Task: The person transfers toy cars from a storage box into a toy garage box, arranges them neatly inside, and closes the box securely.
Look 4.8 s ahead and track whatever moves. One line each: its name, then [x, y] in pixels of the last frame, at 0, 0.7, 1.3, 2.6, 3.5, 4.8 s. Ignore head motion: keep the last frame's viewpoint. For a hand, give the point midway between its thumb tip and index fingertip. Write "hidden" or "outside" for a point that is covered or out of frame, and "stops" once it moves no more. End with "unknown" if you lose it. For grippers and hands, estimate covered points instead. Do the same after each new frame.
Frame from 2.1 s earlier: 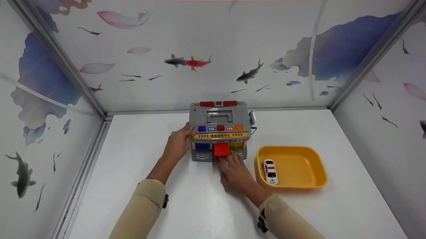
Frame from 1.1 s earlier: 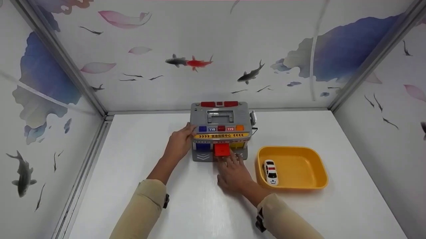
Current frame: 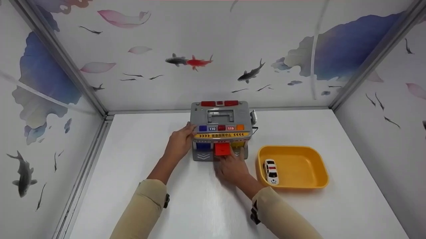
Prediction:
right hand: [219, 160] [223, 164] [232, 161] [225, 140] [221, 139] [223, 136]

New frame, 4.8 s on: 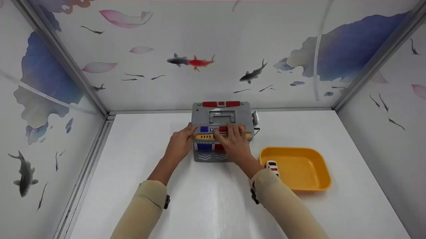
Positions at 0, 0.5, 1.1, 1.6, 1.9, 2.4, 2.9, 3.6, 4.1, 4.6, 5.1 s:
right hand: [224, 137] [224, 138] [221, 141] [221, 141] [210, 143] [205, 143] [206, 143] [214, 150] [238, 153] [256, 156] [269, 167]

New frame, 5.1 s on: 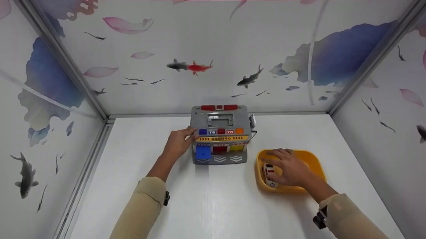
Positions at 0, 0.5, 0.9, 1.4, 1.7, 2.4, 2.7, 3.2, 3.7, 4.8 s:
white toy police car: [270, 175] [272, 173] [270, 172] [273, 166] [270, 164] [252, 165] [244, 168] [232, 172] [219, 174] [202, 170]
right hand: [266, 169] [270, 175] [269, 174] [271, 170] [267, 169] [252, 171] [245, 174] [233, 179] [219, 181] [205, 173]

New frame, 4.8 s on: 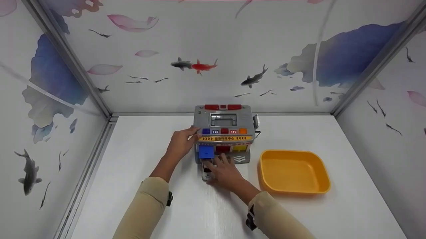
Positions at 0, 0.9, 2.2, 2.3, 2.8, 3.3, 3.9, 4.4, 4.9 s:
right hand: [208, 173] [210, 165] [213, 165] [213, 166] [212, 165] [213, 164] [214, 164] [218, 162] [214, 154]

